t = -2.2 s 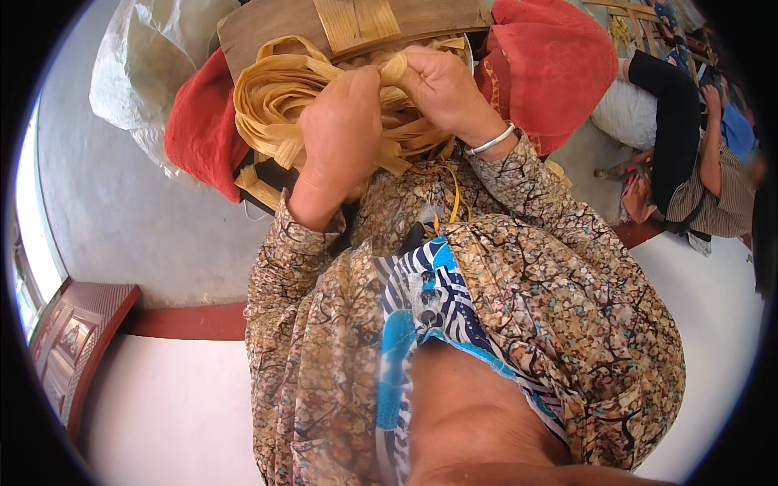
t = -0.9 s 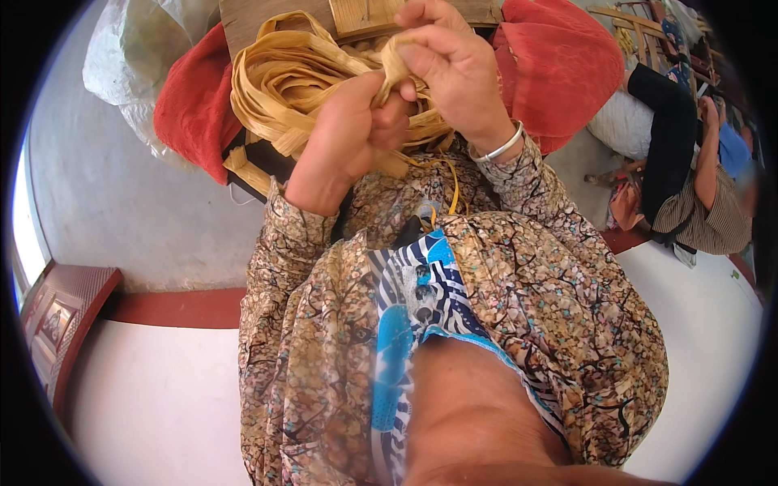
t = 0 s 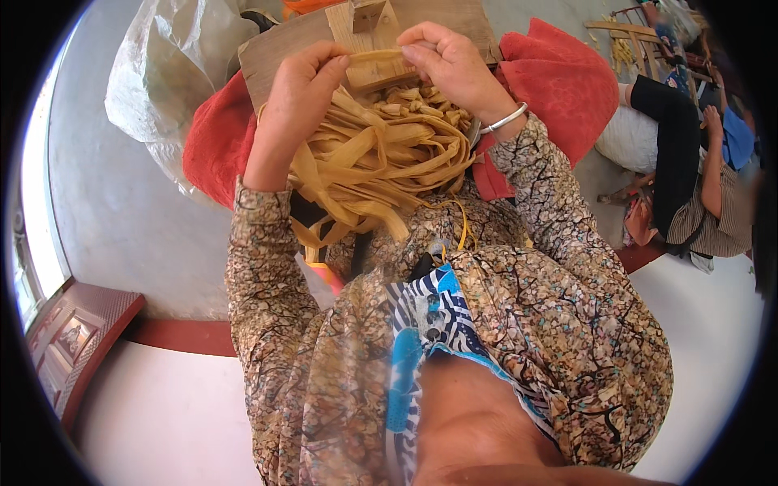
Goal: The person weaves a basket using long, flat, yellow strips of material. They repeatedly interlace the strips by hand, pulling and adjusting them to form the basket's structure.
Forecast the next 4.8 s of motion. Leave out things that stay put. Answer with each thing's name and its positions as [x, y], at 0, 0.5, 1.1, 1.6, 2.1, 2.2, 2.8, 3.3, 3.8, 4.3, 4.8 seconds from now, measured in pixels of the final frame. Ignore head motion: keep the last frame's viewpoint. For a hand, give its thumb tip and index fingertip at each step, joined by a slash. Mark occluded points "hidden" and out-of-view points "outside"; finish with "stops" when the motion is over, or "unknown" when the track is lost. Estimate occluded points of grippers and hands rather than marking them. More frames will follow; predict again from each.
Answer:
long flat yellow strip: [374, 56] [375, 55] [376, 133] [406, 68] [416, 96] [414, 92] [401, 100] [399, 113] [356, 139] [373, 135] [396, 106]
left hand: [348, 60]/[351, 64] [346, 52]/[335, 55] [367, 63]/[358, 82] [411, 92]/[414, 91] [416, 104]/[418, 79] [412, 95]/[410, 75] [386, 121]/[380, 130] [382, 128]/[388, 149] [340, 97]/[356, 106] [352, 94]/[368, 99] [385, 110]/[380, 105]
right hand: [405, 50]/[400, 50] [419, 54]/[417, 48] [372, 147]/[377, 158] [407, 72]/[395, 61] [412, 97]/[398, 97] [410, 94]/[398, 91] [435, 38]/[423, 23] [418, 94]/[409, 89] [379, 171]/[352, 163] [391, 154]/[383, 141] [405, 91]/[402, 85]

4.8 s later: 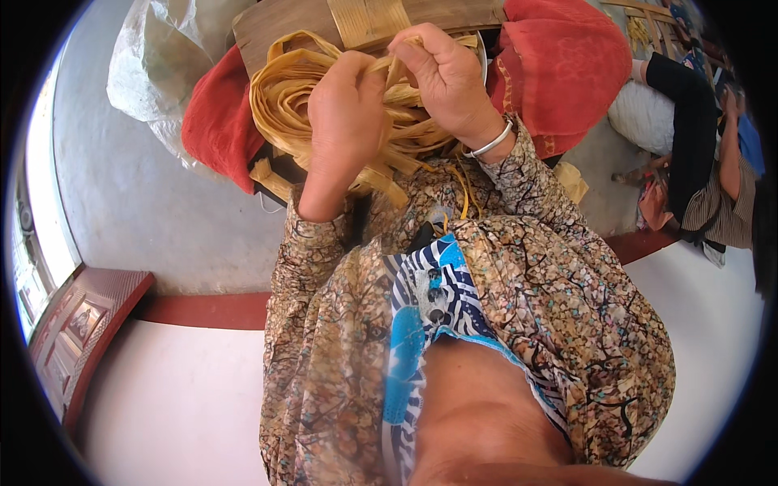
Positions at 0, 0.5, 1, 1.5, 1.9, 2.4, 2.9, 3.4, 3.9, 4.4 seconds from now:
long flat yellow strip: [389, 66] [387, 54] [383, 61] [386, 48] [374, 70] [394, 52] [368, 7] [371, 13] [395, 14] [372, 16]
left hand: [378, 71]/[373, 66] [390, 58]/[385, 51] [374, 56]/[376, 45] [388, 63]/[385, 53] [330, 65]/[337, 81] [382, 56]/[379, 48] [344, 15]/[344, 12] [327, 21]/[323, 18] [376, 28]/outside [358, 19]/[356, 13]
right hand: [395, 49]/[393, 43] [390, 48]/[383, 52] [395, 66]/[377, 64] [398, 49]/[387, 43] [411, 73]/[399, 68] [411, 55]/[412, 59] [400, 5]/[394, 2] outside/[412, 4] [418, 17]/[404, 11] [385, 15]/[383, 12]

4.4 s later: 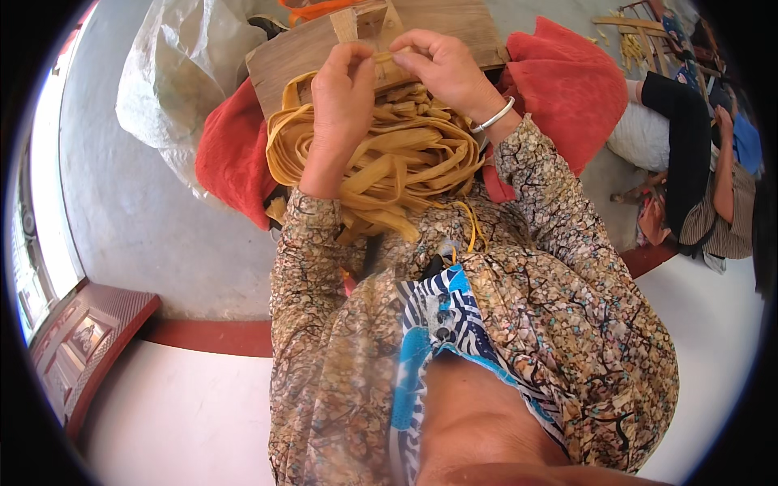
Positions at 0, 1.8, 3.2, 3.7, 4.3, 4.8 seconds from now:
long flat yellow strip: hidden [418, 155] [429, 259] [405, 261] [402, 140] [431, 73]
left hand: [370, 61]/[368, 54] [419, 163]/[402, 164] [403, 253]/[397, 248] [378, 267]/[362, 274] [396, 163]/[385, 163] [422, 97]/[433, 91]
right hand: [396, 57]/[393, 53] [420, 165]/[404, 138] [431, 271]/[405, 242] [396, 161]/[385, 134] [392, 124]/[401, 123] [415, 73]/[399, 63]

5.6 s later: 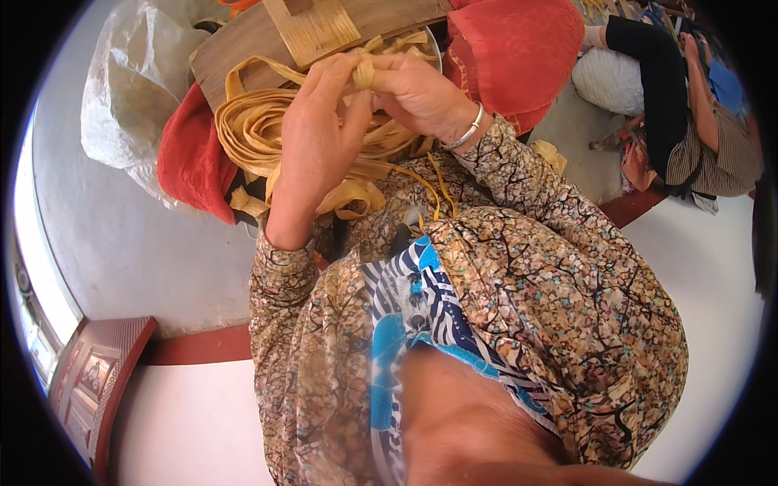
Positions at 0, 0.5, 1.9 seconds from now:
long flat yellow strip: [363, 73] [347, 60] [312, 24]
left hand: [369, 89]/[357, 55] [332, 56]/[346, 51] [286, 34]/[295, 40]
right hand: [355, 76]/[338, 78] [347, 45]/[350, 47] [338, 8]/[334, 11]

